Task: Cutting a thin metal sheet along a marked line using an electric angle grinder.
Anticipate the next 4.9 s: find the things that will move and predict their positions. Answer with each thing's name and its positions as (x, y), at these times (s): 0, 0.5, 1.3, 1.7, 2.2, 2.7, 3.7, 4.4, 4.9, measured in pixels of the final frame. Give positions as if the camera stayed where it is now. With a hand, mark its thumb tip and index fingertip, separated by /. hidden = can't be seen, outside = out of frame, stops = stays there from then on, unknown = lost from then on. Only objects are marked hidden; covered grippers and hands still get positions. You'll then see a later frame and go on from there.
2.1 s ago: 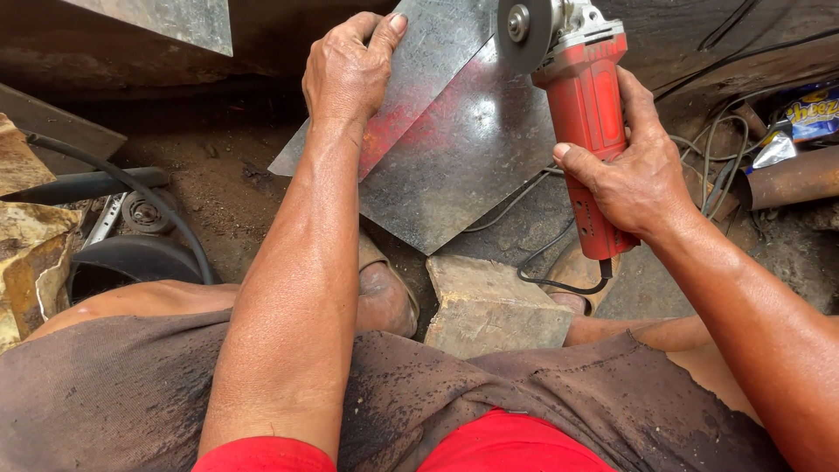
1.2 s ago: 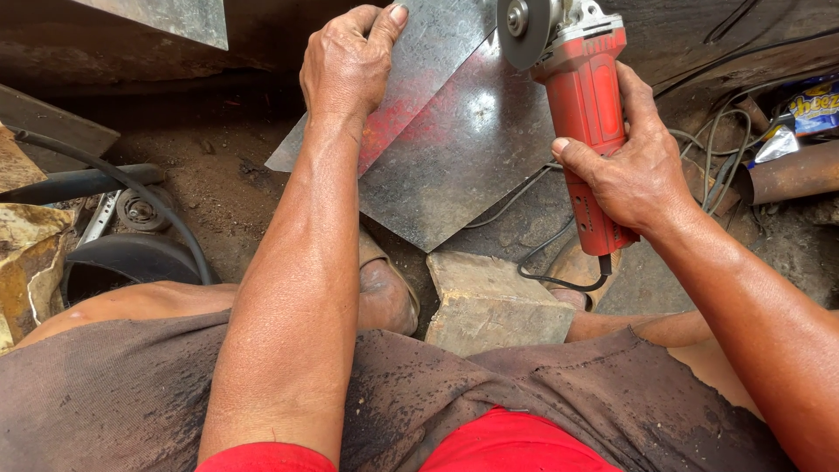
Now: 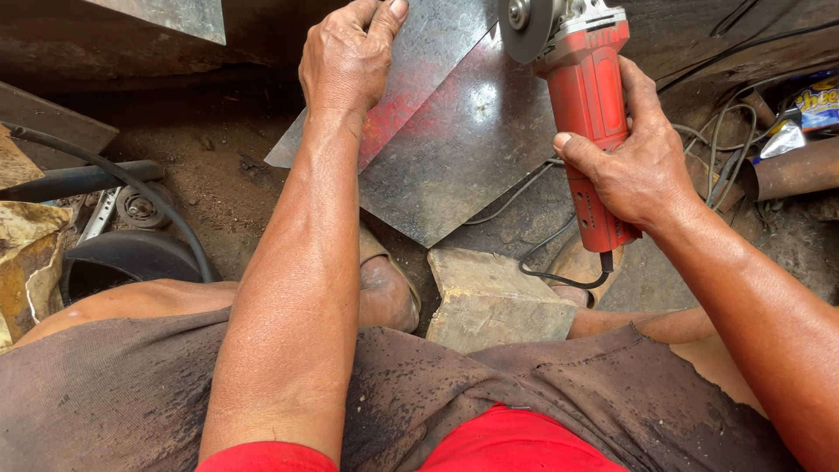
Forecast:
red angle grinder: (587, 101) (603, 95) (590, 107) (584, 109) (581, 109) (582, 105) (625, 117) (591, 116) (583, 114)
left hand: (400, 1)/(390, 25) outside/(380, 42) outside/(389, 25) outside/(379, 43) outside/(379, 43) outside/(381, 42) outside/(367, 40) outside/(374, 36) (397, 2)/(373, 46)
right hand: (563, 142)/(610, 59) (573, 135)/(626, 52) (565, 146)/(617, 66) (561, 148)/(610, 70) (558, 149)/(608, 71) (559, 146)/(604, 66) (595, 155)/(657, 70) (567, 154)/(619, 74) (559, 153)/(608, 73)

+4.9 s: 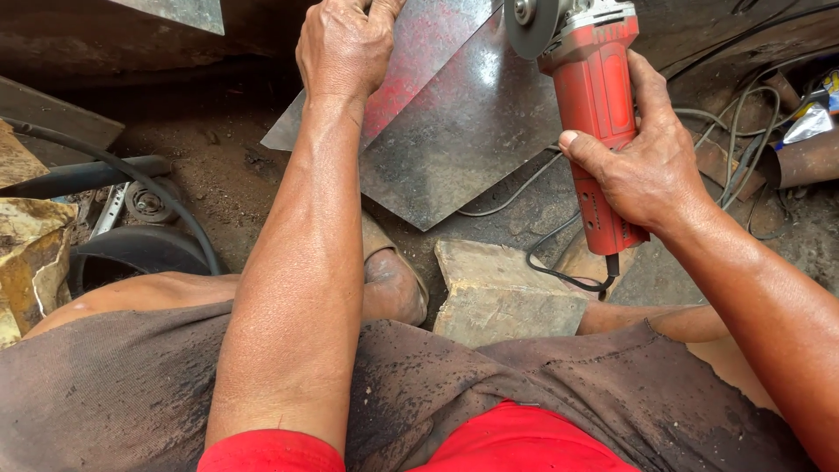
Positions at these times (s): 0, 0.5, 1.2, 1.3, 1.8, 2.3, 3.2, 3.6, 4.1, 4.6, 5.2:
red angle grinder: (594, 100) (592, 98) (593, 91) (595, 86) (598, 67) (602, 49) (605, 26) (609, 19) (607, 18) (596, 60) (816, 52)
narrow pointed metal sheet piece: (414, 42) (414, 42) (415, 41) (416, 40) (416, 38) (416, 36) (413, 37) (414, 36) (414, 34) (416, 32) (420, 17)
large galvanized metal sheet: (459, 128) (458, 126) (458, 124) (458, 124) (459, 124) (459, 121) (458, 122) (459, 122) (459, 122) (460, 121) (523, 122)
left hand: outside/(376, 34) outside/(376, 34) outside/(381, 25) outside/(378, 30) outside/(380, 30) outside/(387, 19) outside/(389, 11) outside/(389, 12) outside/(383, 24) outside/(381, 29) outside/(370, 3)
right hand: (569, 140)/(621, 55) (568, 139)/(617, 53) (567, 133)/(619, 43) (568, 129)/(618, 40) (568, 111)/(619, 21) (569, 91)/outside (573, 63)/(626, 6) (573, 52)/(628, 10) (572, 52)/(626, 9) (566, 101)/(634, 7) (763, 87)/outside

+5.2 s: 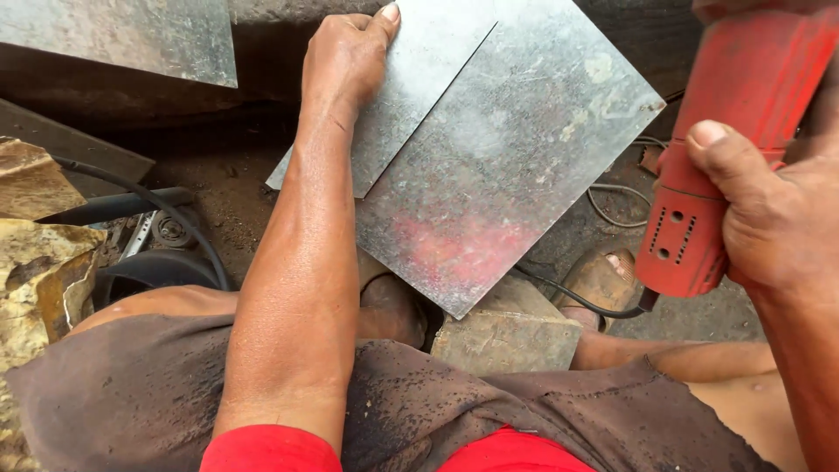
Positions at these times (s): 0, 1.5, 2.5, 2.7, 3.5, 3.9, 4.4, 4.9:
red angle grinder: (741, 98) (588, 101) (586, 98) (586, 98) (584, 113) (587, 119) (581, 98) (578, 98)
narrow pointed metal sheet piece: (409, 68) (420, 78) stops
large galvanized metal sheet: (505, 157) (471, 148) (468, 157) (469, 160) (466, 163) (466, 165) (464, 164) (462, 157)
left hand: (394, 10)/(364, 58) (397, 24)/(386, 69) (392, 31)/(389, 68) (392, 32)/(386, 71) (399, 23)/(382, 74) (399, 22)/(374, 73) stops
right hand: (699, 129)/(784, 37) (565, 141)/(604, 52) (561, 136)/(609, 46) (561, 137)/(609, 47) (563, 151)/(615, 65) (566, 158)/(616, 71) (556, 139)/(605, 51) (556, 140)/(610, 52)

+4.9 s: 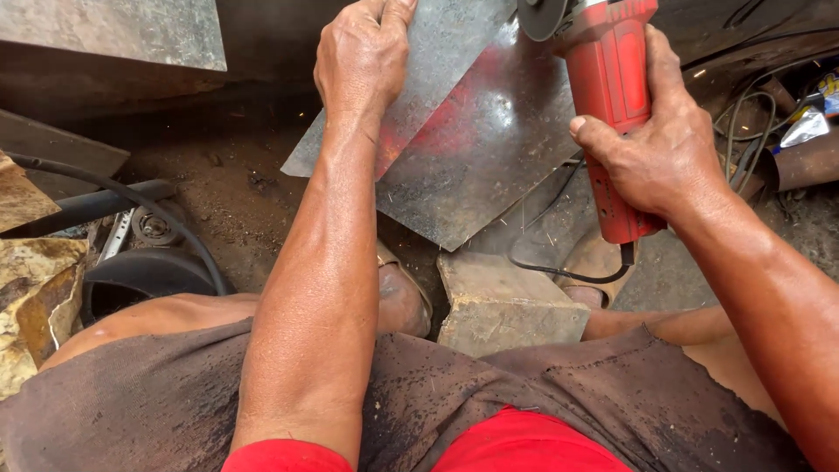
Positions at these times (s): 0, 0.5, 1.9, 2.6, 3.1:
red angle grinder: (607, 80) (612, 53) (612, 32) (609, 23) outside
narrow pointed metal sheet piece: (427, 62) (427, 59) (427, 54) (426, 40) (443, 44)
large galvanized metal sheet: (478, 146) (480, 149) (501, 131) stops
left hand: outside/(380, 51) outside/(382, 51) outside/(383, 53) outside/(365, 41) outside
right hand: (582, 126)/(643, 28) (581, 97)/outside (579, 74)/(626, 13) (577, 67)/outside (836, 32)/outside

